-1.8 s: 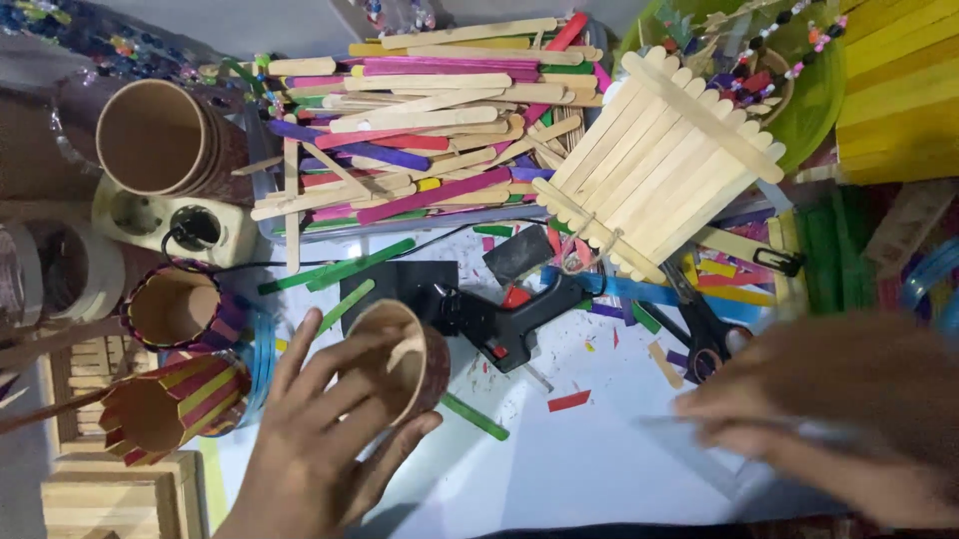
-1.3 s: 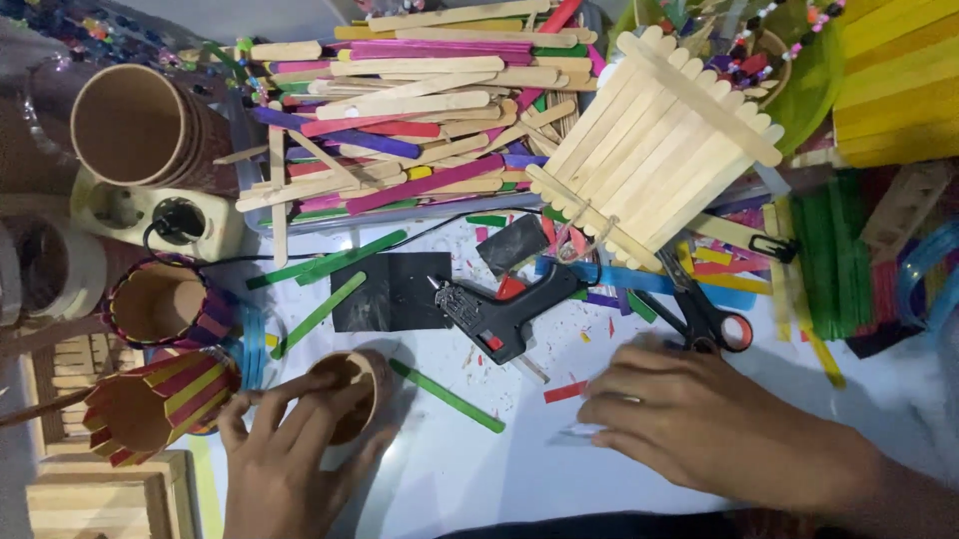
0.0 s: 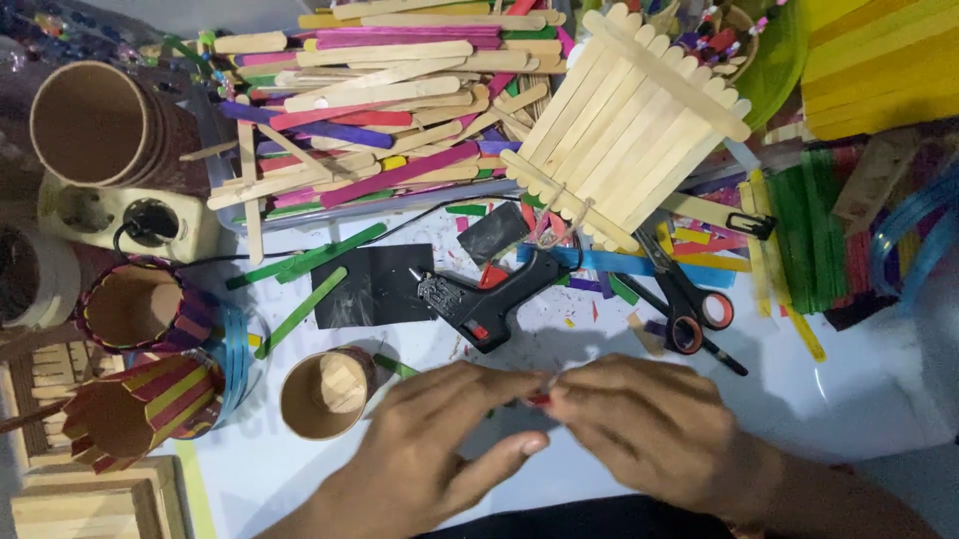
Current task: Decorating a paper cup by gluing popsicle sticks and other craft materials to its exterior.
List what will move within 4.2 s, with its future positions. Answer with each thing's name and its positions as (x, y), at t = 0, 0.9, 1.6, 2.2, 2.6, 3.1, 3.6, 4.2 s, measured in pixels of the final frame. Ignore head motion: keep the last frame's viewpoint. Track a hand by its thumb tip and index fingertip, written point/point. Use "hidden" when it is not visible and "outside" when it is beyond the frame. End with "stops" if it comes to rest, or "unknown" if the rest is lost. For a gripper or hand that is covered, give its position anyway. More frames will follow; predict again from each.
clear triangular ruler: hidden (558, 413) (512, 338) (520, 362) (520, 372) (589, 322) (508, 331) (510, 338)
short red popsicle stick piece: (538, 398) (515, 412) (476, 296) (517, 305) (518, 307) (489, 282) (497, 286) (499, 286)
left hand: (539, 440)/(536, 390) (550, 405)/(539, 406) (468, 326)/(490, 300) (492, 335)/(505, 295) (500, 343)/(506, 294) (488, 308)/(484, 278) (468, 300)/(483, 272) (478, 317)/(483, 271)
right hand: (561, 416)/(562, 400) (571, 435)/(572, 419) (514, 345)/(527, 296) (522, 359)/(507, 262) (515, 363)/(493, 248) (551, 330)/(585, 315) (538, 307)/(524, 298) (525, 326)/(541, 262)

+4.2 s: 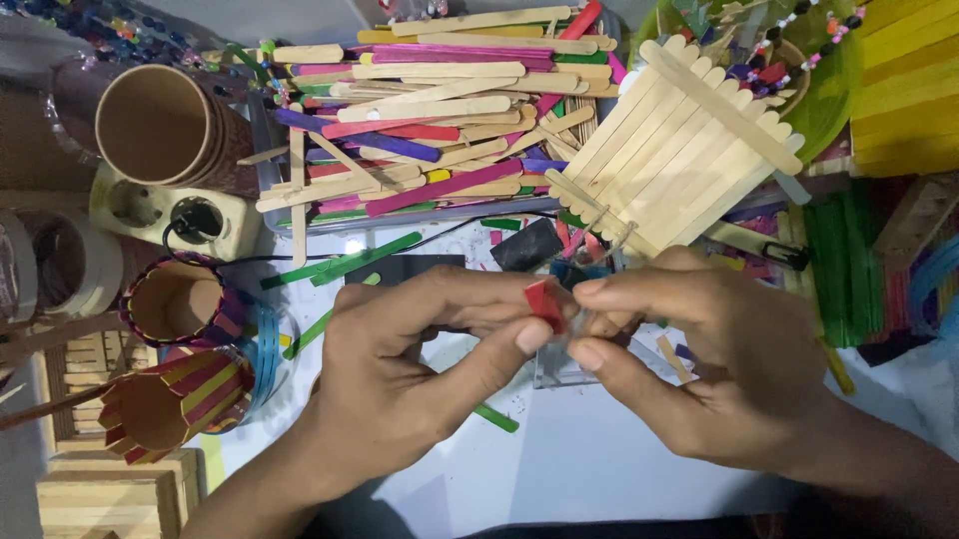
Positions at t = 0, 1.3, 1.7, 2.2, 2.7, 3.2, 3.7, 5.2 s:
short red popsicle stick piece: (545, 304) (553, 320) stops
left hand: (537, 337)/(544, 292) (538, 338)/(561, 302) (540, 340)/(563, 305) (541, 340)/(562, 307) (542, 341)/(565, 304) (541, 339)/(564, 301) (541, 340)/(565, 297) (557, 356)/(561, 305)
right hand: (574, 347)/(596, 285) (572, 347)/(591, 314) stops

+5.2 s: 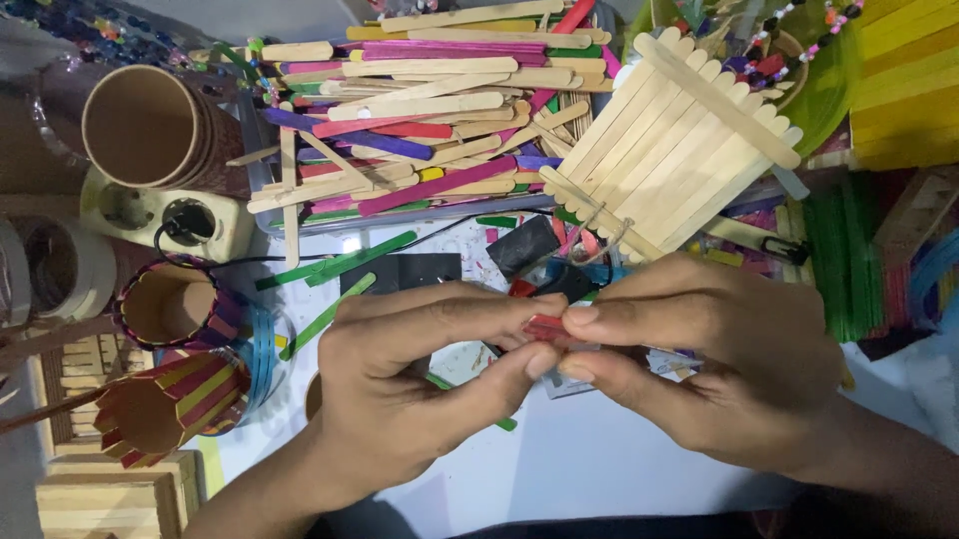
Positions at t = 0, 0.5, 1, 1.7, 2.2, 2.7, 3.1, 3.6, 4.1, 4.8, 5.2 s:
clear triangular ruler: (566, 374) (563, 365) (584, 361) (525, 362) (504, 359) (519, 366) (557, 379) (564, 376) (594, 346) (625, 344) (632, 348)
short red popsicle stick piece: (547, 326) (543, 320) (538, 322) (471, 325) (438, 322) (459, 329) (516, 338) (539, 332) (568, 302) (600, 299) (603, 303)
black pencil: hidden hidden hidden (736, 329) (736, 329) (712, 325) (720, 319) hidden hidden hidden hidden
black and red scissors: hidden hidden hidden (709, 317) (751, 287) (751, 278) (751, 278) hidden hidden hidden hidden
left hand: (550, 358)/(554, 306) (544, 342)/(547, 311) (540, 339)/(537, 310) (469, 330)/(453, 303) (439, 325)/(416, 294) (458, 337)/(443, 304) (508, 345)/(503, 322) (529, 341)/(534, 326) (563, 307)/(569, 286) (585, 303)/(591, 288) (586, 311)/(589, 300)
right hand: (558, 362)/(581, 314) (554, 358)/(577, 313) (579, 373)/(582, 307) (805, 322)/(794, 268) (748, 298)/(740, 259) (718, 348)/(701, 323) (792, 357)/(753, 338) (768, 292)/(708, 237) (722, 302)/(699, 254) (778, 322)/(759, 263) (708, 332)/(697, 286)

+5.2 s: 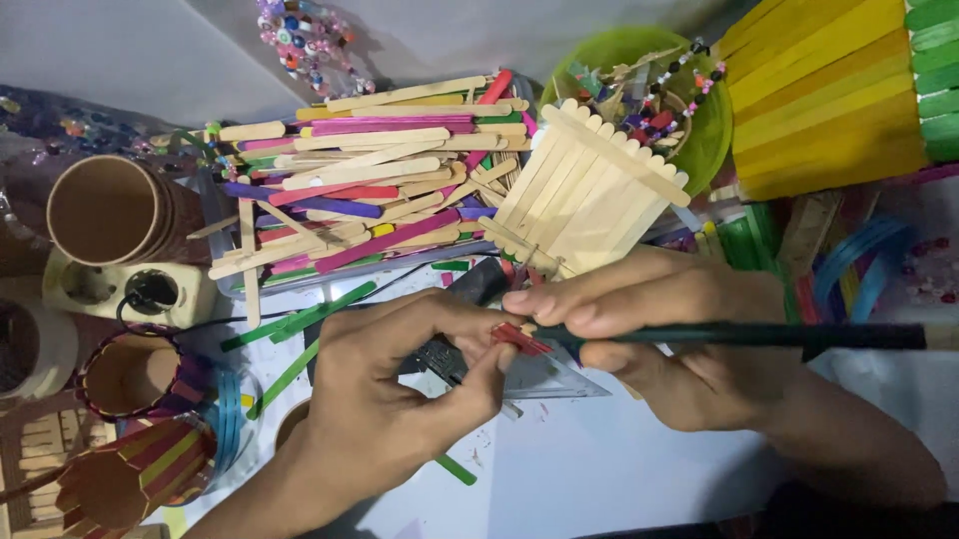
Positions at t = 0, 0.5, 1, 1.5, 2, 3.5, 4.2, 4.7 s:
right hand: (594, 357)/(583, 319) (590, 364)/(577, 341) (582, 356)/(572, 337) (590, 365)/(578, 331) stops

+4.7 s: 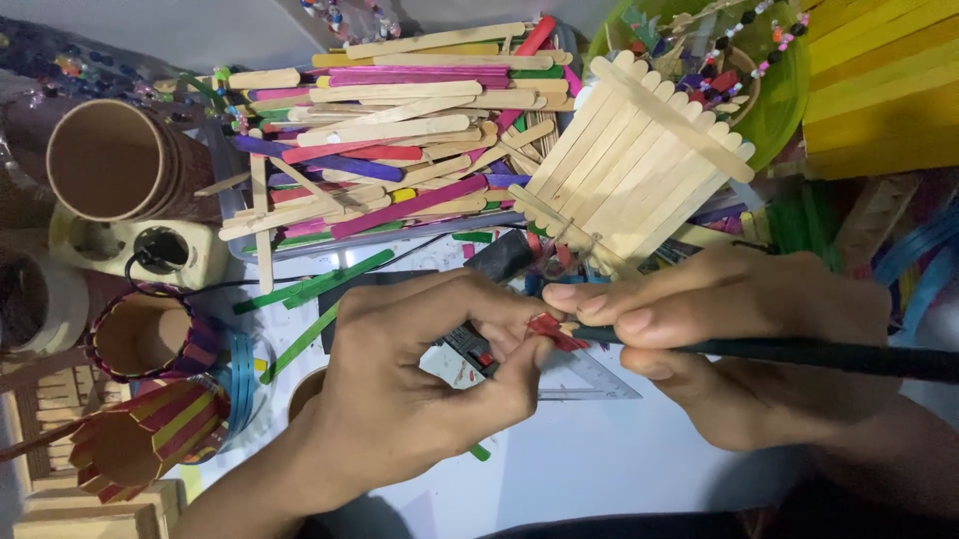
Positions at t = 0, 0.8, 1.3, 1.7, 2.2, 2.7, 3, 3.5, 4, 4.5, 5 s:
clear triangular ruler: (580, 377) (578, 377) (579, 380) (575, 366) (554, 451) (540, 432) stops
short red popsicle stick piece: (554, 331) (554, 330) (556, 333) (547, 315) (616, 259) (599, 373) (456, 324) (484, 344) (524, 350) (537, 367) (538, 367)
black pencil: (770, 350) (771, 342) (852, 208) (640, 222) (721, 175) (679, 343) (634, 393) (608, 410) stops
black and red scissors: hidden hidden (723, 291) (723, 291) (723, 291) (723, 291) (723, 291) (707, 278) (708, 295) (710, 319) (728, 327)
left hand: (545, 341)/(548, 327) (545, 341)/(549, 328) (548, 344)/(556, 318) (538, 334)/(551, 300) (558, 427)/(617, 408) (608, 416)/(597, 399) (483, 359)/(465, 362) (485, 376)/(465, 353) (510, 379)/(504, 347) (516, 396)/(502, 380) (516, 401)/(504, 382)
right hand: (638, 351)/(626, 322) (636, 350)/(622, 315) (730, 249)/(682, 240) (570, 329)/(584, 338) (637, 286)/(648, 311) (613, 391)/(628, 407) (649, 420)/(640, 398) (725, 330)/(710, 298) (741, 330)/(721, 294) (728, 362)/(715, 293) (773, 368)/(742, 306)

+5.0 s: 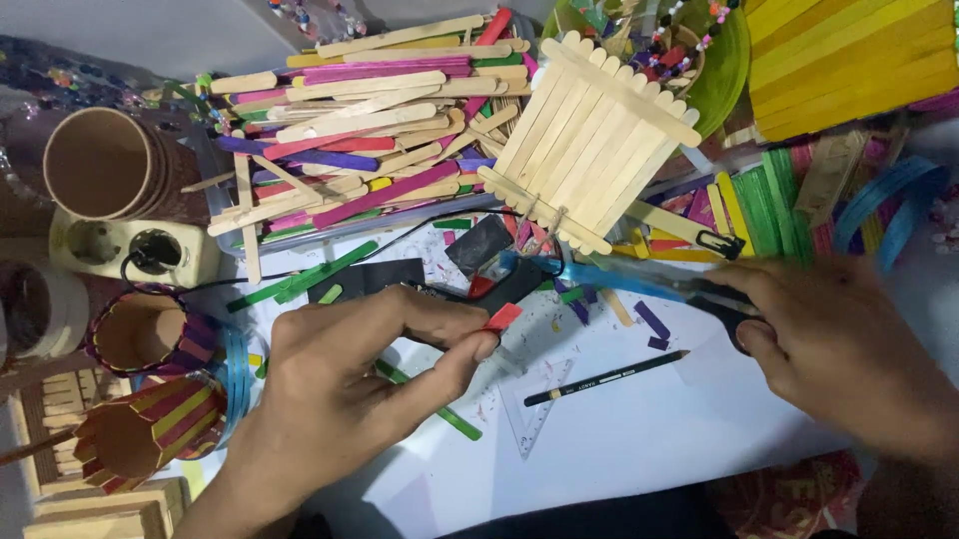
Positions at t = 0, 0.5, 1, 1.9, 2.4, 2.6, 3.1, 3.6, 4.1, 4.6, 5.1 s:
short red popsicle stick piece: (502, 317) (497, 312) (495, 310) (494, 266) (502, 264) (501, 265) (503, 265) (502, 264) (502, 263) (500, 263) (491, 264)
black and red scissors: (704, 296) (709, 318) (627, 371) (540, 318) stops
left hand: (483, 349)/(472, 333) (478, 346)/(472, 322) (471, 339)/(473, 309) (473, 287)/(473, 263) (480, 285)/(483, 262) (481, 284)/(482, 264) (481, 286)/(483, 262) (480, 288)/(483, 263) (476, 286)/(483, 264) (478, 285)/(480, 262) (477, 280)/(492, 277)
right hand: (750, 333)/(716, 275) (754, 368)/(708, 295) (648, 448)/(595, 339) (561, 402)/(510, 313) (563, 416)/(516, 321) (570, 427)/(522, 303) (563, 417)/(517, 300) (567, 418)/(516, 313) (564, 418)/(516, 328) (561, 414)/(516, 303) (565, 411)/(519, 317)

